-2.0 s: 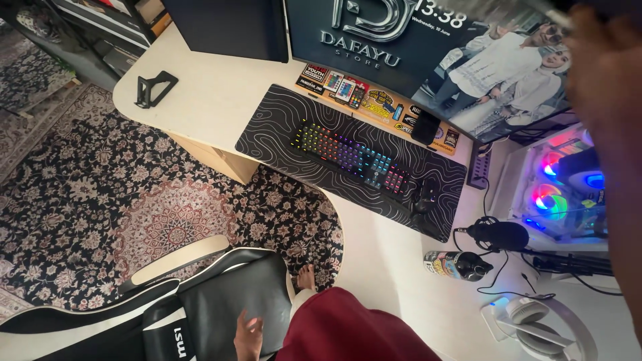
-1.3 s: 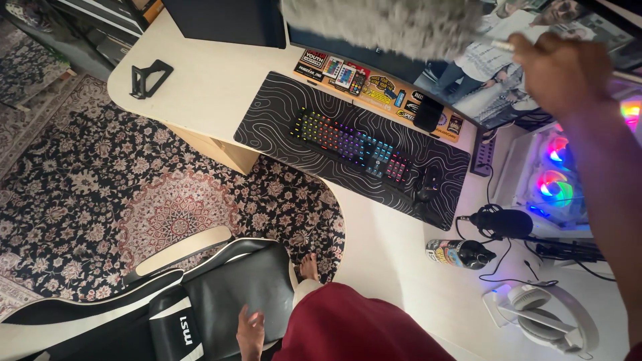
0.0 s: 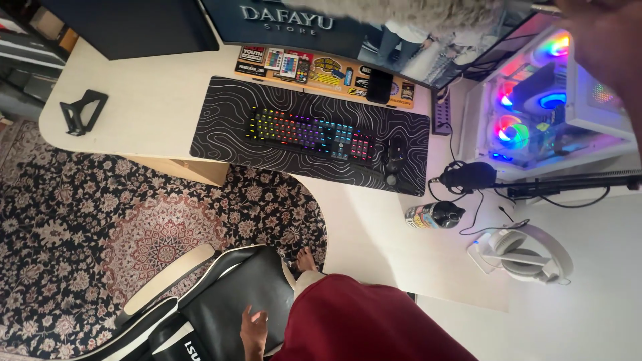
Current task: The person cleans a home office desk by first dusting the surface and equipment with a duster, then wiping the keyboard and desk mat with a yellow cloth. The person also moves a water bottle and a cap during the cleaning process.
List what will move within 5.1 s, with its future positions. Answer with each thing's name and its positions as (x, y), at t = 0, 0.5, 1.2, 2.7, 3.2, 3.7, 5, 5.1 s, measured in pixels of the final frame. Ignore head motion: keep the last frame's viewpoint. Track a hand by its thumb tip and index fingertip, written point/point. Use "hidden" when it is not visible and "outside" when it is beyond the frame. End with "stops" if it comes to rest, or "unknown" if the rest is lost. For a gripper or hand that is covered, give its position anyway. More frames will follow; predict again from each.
gray fluffy duster with metal handle: (431, 12) (447, 22) hidden hidden hidden hidden hidden hidden
left hand: (264, 310)/(248, 304) (262, 308)/(248, 302) (262, 307)/(252, 303) (262, 305)/(252, 301) (264, 297)/(255, 292) (269, 312)/(261, 310) (270, 320)/(263, 320) (270, 319)/(263, 320)
right hand: (570, 32)/(567, 19) (593, 62)/(597, 50) unknown

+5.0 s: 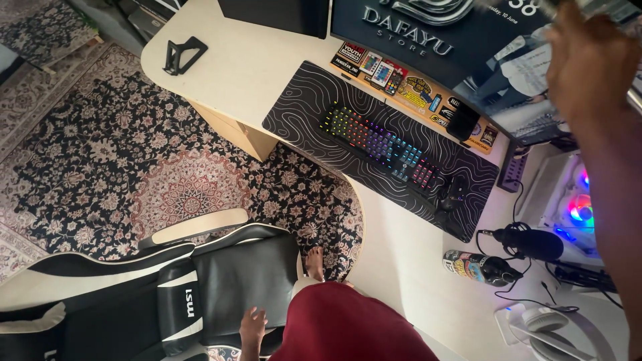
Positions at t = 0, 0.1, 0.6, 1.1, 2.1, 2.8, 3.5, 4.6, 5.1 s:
gray fluffy duster with metal handle: hidden hidden (391, 13) outside (325, 7) (310, 10) (325, 142) (396, 252) (399, 254)
left hand: (263, 307)/(256, 304) (264, 307)/(255, 304) (264, 307)/(255, 305) (265, 308)/(256, 306) (261, 312)/(254, 311) (262, 309)/(254, 308) (263, 279)/(271, 288) (385, 298)/(393, 271) (376, 293)/(385, 271)
right hand: (550, 46)/(558, 23) (555, 35)/(561, 14) (502, 43)/(508, 32) (469, 26)/(478, 19) (423, 25)/(416, 10) (403, 22)/(396, 14) (388, 235)/(392, 224) (422, 324)/(425, 315) (423, 324)/(429, 315)

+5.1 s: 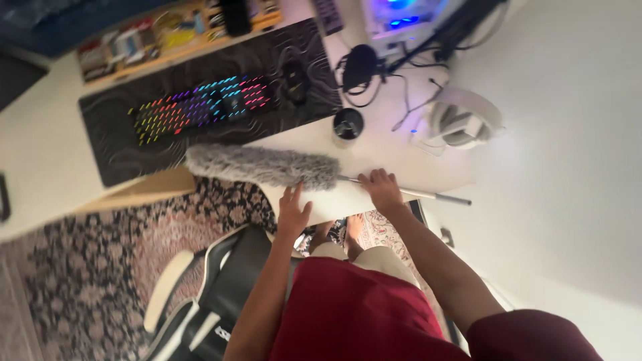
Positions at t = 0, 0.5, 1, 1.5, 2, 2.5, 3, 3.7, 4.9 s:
gray fluffy duster with metal handle: (276, 167) (284, 177) (182, 2) stops
left hand: (312, 204)/(301, 183) (318, 210)/(311, 185) (374, 228)/(380, 208) outside outside outside outside outside outside
right hand: (364, 187)/(361, 177) (367, 198)/(373, 179) (441, 260)/(458, 256) outside outside outside outside outside outside

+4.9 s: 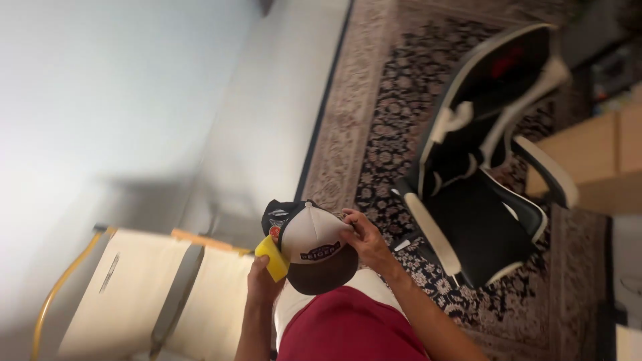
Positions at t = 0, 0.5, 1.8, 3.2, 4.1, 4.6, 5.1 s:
yellow sponge cloth: (271, 259) (371, 308) outside outside outside outside outside
white and black stacked baseball caps: (313, 244) (432, 322) outside outside outside outside outside
left hand: (264, 255)/(277, 237) (385, 322)/(396, 306) outside outside outside outside outside
right hand: (342, 232)/(343, 224) (493, 357)/(510, 326) outside outside outside outside outside

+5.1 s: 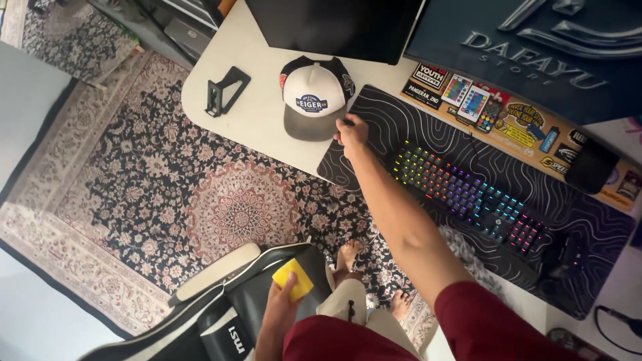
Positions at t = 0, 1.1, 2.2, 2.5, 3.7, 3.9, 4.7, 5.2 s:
yellow sponge cloth: (293, 280) (420, 252) (545, 278) (543, 278) (617, 309) outside (567, 281) (578, 288)
white and black stacked baseball caps: (314, 97) (367, 111) stops
black RGB backlit keyboard: (467, 201) (467, 201) (455, 211) (451, 211) (479, 222) (480, 220) (494, 221) (498, 219)
left hand: (291, 275)/(296, 271) (406, 247)/(407, 236) (402, 173)/(392, 175) (397, 172)/(395, 173) (416, 187)/(436, 189) (412, 189)/(431, 190) (419, 193)/(442, 191) (424, 194)/(449, 194)
right hand: (336, 120)/(341, 115) (433, 259)/(430, 246) (546, 270)/(540, 266) (547, 273)/(540, 270) (625, 304)/(620, 283) outside (544, 277)/(589, 268) (549, 279)/(597, 274)

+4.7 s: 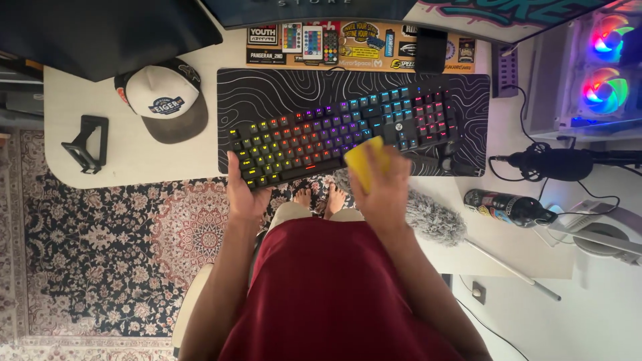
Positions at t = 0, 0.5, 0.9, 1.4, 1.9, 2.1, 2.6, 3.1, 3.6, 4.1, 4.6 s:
yellow sponge cloth: (367, 162) (378, 163) (362, 169) (365, 167) (435, 147) (418, 150) (425, 150) (432, 149) (425, 150) (439, 144) (437, 138)
left hand: (228, 154)/(255, 139) (227, 153)/(257, 140) (228, 152)/(258, 139) (229, 153)/(257, 142) (225, 153)/(249, 137) (223, 153)/(246, 136) (220, 154)/(244, 137) (217, 157)/(240, 141) (214, 158)/(237, 142) stops
right hand: (354, 169)/(372, 142) (358, 168)/(382, 143) (342, 174)/(366, 148) (348, 171)/(368, 146) (417, 147)/(444, 128) (405, 152)/(427, 132) (412, 151)/(435, 131) (416, 150)/(442, 131) (411, 150)/(436, 130) (422, 144)/(449, 125) (419, 140)/(446, 118)

